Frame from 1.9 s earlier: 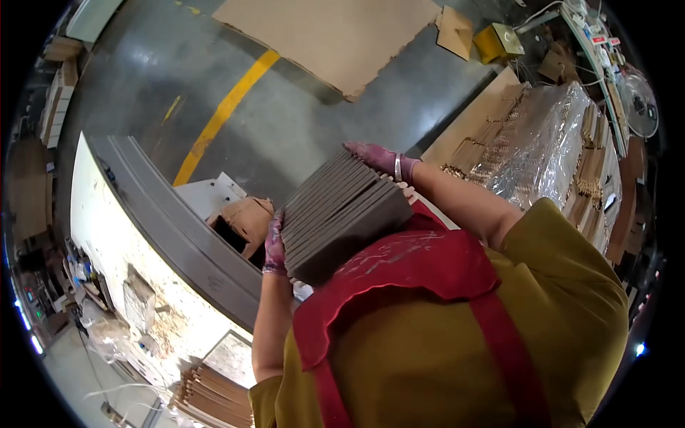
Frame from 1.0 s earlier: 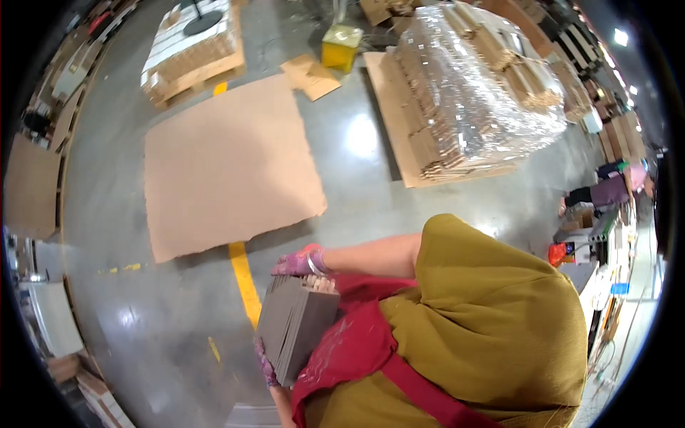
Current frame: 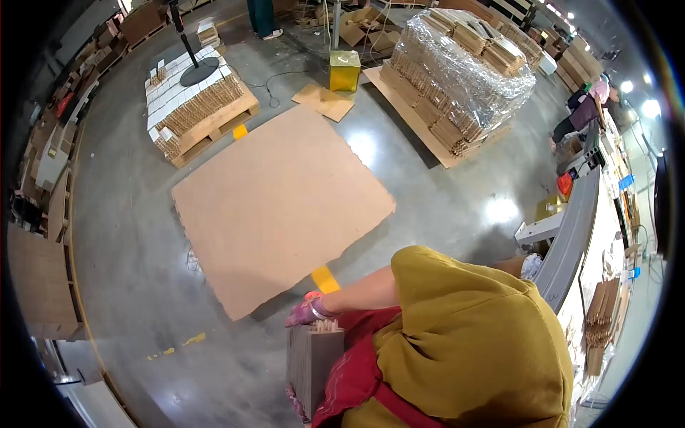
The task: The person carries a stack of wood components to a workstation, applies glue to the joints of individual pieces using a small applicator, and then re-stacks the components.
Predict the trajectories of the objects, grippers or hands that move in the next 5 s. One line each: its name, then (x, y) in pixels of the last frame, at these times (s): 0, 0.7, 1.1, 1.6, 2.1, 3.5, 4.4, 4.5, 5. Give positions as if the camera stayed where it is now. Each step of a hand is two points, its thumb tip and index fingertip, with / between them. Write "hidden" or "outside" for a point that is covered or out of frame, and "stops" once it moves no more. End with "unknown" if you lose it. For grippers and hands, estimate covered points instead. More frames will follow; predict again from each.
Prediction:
stack of grey wooden panels with dowels: (314, 369) (236, 380) (193, 389) (147, 342) (124, 299) (144, 218) (175, 213) stops
left hand: (288, 366)/(293, 360) (203, 394)/(213, 387) (163, 392)/(175, 387) (125, 341)/(133, 338) (98, 278)/(107, 281) (150, 190)/(152, 198) (183, 188)/(185, 193) stops
right hand: (286, 328)/(290, 324) (219, 342)/(218, 339) (178, 355)/(191, 355) (140, 307)/(148, 306) (136, 271)/(146, 274) (162, 214)/(167, 220) (193, 216)/(196, 220) stops

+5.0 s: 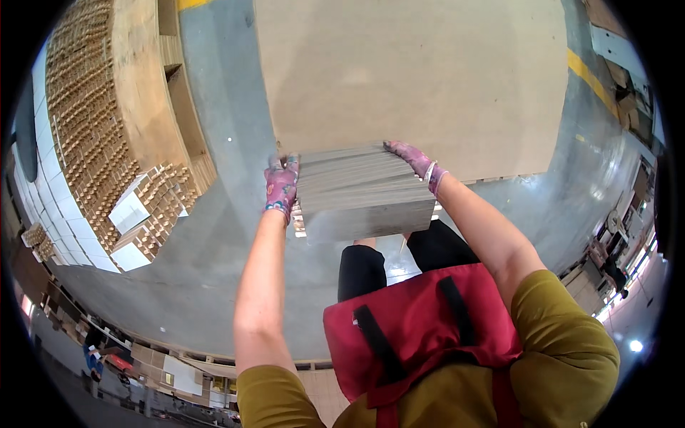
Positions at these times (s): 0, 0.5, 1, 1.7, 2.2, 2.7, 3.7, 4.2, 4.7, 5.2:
stack of grey wooden panels with dowels: (364, 193) (356, 191) (362, 188) (371, 170) (367, 181) (365, 182) (369, 149) (369, 152) (346, 181) (346, 181)
left hand: (298, 156)/(283, 160) (249, 188)/(262, 180) (320, 185)/(331, 163) (363, 191)/(367, 169) (276, 157)/(291, 146) (279, 161)/(290, 151) (356, 161)/(360, 143) (356, 160)/(362, 139) (349, 189)/(348, 171) (310, 224)/(323, 185)
right hand: (388, 143)/(380, 145) (387, 142)/(382, 145) (326, 155)/(326, 145) (333, 156)/(328, 143) (432, 138)/(408, 153) (408, 131)/(391, 145) (345, 153)/(342, 152) (331, 169)/(314, 144) (341, 157)/(329, 129) (351, 196)/(325, 161)

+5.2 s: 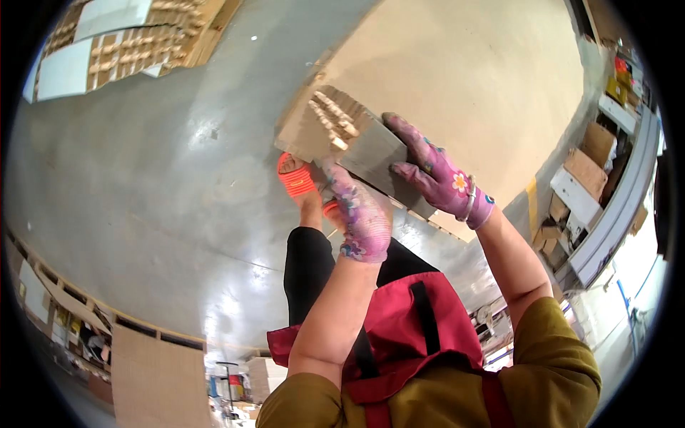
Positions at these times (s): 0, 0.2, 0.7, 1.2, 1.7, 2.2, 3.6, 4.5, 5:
stack of grey wooden panels with dowels: hidden hidden hidden hidden (635, 204) (635, 204) (635, 204) (635, 204) (624, 192)
left hand: (331, 172)/(351, 143) (295, 181)/(290, 142) (351, 176)/(390, 164) (239, 217)/(248, 204) (450, 256)/(451, 231) (490, 317)/(481, 306) (593, 188)/(589, 185) (658, 185)/(653, 179) (635, 183)/(630, 181)
right hand: (400, 168)/(394, 123) (460, 161)/(455, 130) (413, 196)/(423, 157) (424, 258)/(434, 235) (409, 329)/(404, 322) (436, 355)/(434, 345) (611, 258)/(613, 252) (628, 225)/(626, 218) (620, 212)/(616, 206)

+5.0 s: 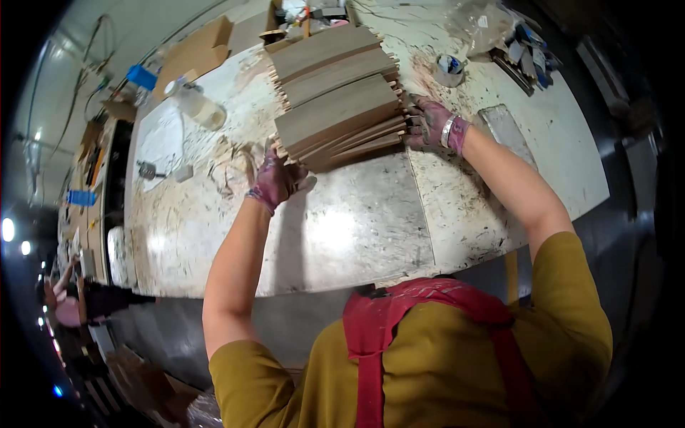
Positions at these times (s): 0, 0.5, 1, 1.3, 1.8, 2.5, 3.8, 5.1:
stack of grey wooden panels with dowels: (340, 124) (347, 138) (358, 183) (360, 187) (369, 205) (367, 213) (366, 203) (373, 228)
left hand: (265, 143)/(293, 150) (292, 164)/(304, 159) (305, 194)/(289, 168) (297, 182)/(290, 167) (304, 186)/(313, 177) (283, 224)/(274, 207) (338, 264)/(309, 245) (318, 201)/(317, 191)
right hand: (412, 96)/(403, 107) (409, 108)/(395, 111) (418, 156)/(409, 138) (410, 147)/(407, 128) (401, 163)/(398, 140) (377, 178)/(377, 143) (383, 169)/(382, 138) (379, 207)/(380, 163)

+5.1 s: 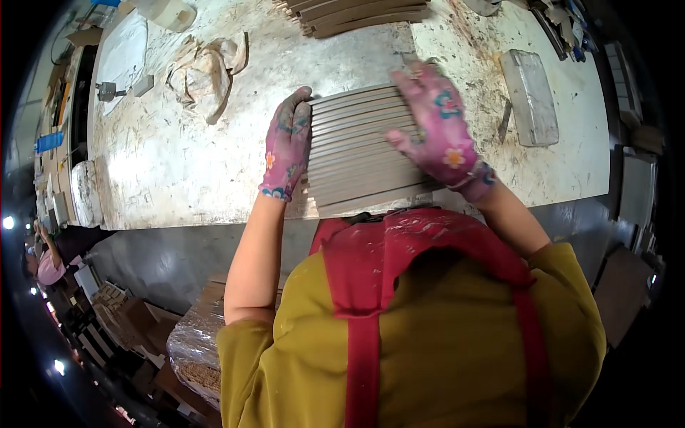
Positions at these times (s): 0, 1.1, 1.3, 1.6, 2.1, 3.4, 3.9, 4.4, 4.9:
crumpled off-white rag: (203, 75) (203, 75) (203, 75) (203, 75) (203, 75) (203, 75) (205, 57) (317, 83) (298, 82)
left hand: (304, 109)/(304, 97) (328, 189)/(301, 144) (330, 189)/(300, 142) (329, 186)/(298, 140) (299, 196)/(287, 174) (337, 210)/(308, 178) (226, 79)/(211, 68) (321, 122)/(326, 99) (305, 115)/(308, 104)
right hand: (384, 127)/(395, 72) (360, 151)/(364, 103) (360, 152)/(363, 104) (361, 149)/(367, 102) (414, 136)/(430, 89) (437, 109)/(448, 70) (366, 142)/(369, 89) (369, 139)/(382, 90) (368, 138)/(380, 86)

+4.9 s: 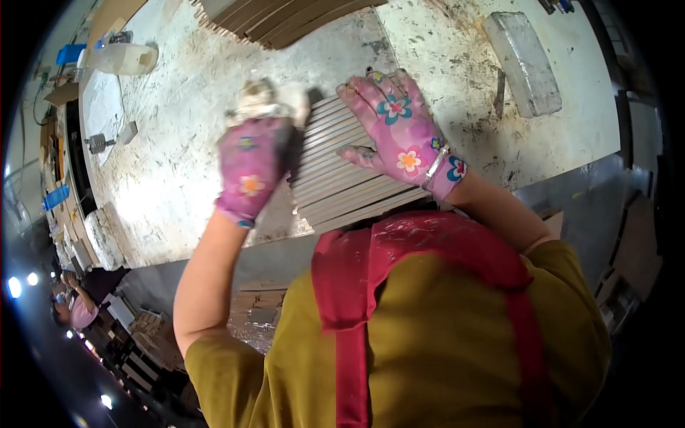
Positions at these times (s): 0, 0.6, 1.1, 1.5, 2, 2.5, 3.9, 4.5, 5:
stack of grey wooden panels with dowels: (359, 160) (346, 159) (349, 149) stops
crumpled off-white rag: (265, 105) (220, 169) stops
left hand: (280, 137)/(280, 125) (293, 209)/(272, 186) (317, 205)/(289, 177) (315, 209)/(288, 175) (309, 213)/(286, 180) (316, 210)/(287, 173) (328, 215)/(290, 170) (330, 219)/(312, 206) (319, 216)/(316, 210)
right hand: (347, 148)/(348, 90) (355, 195)/(331, 133) unknown

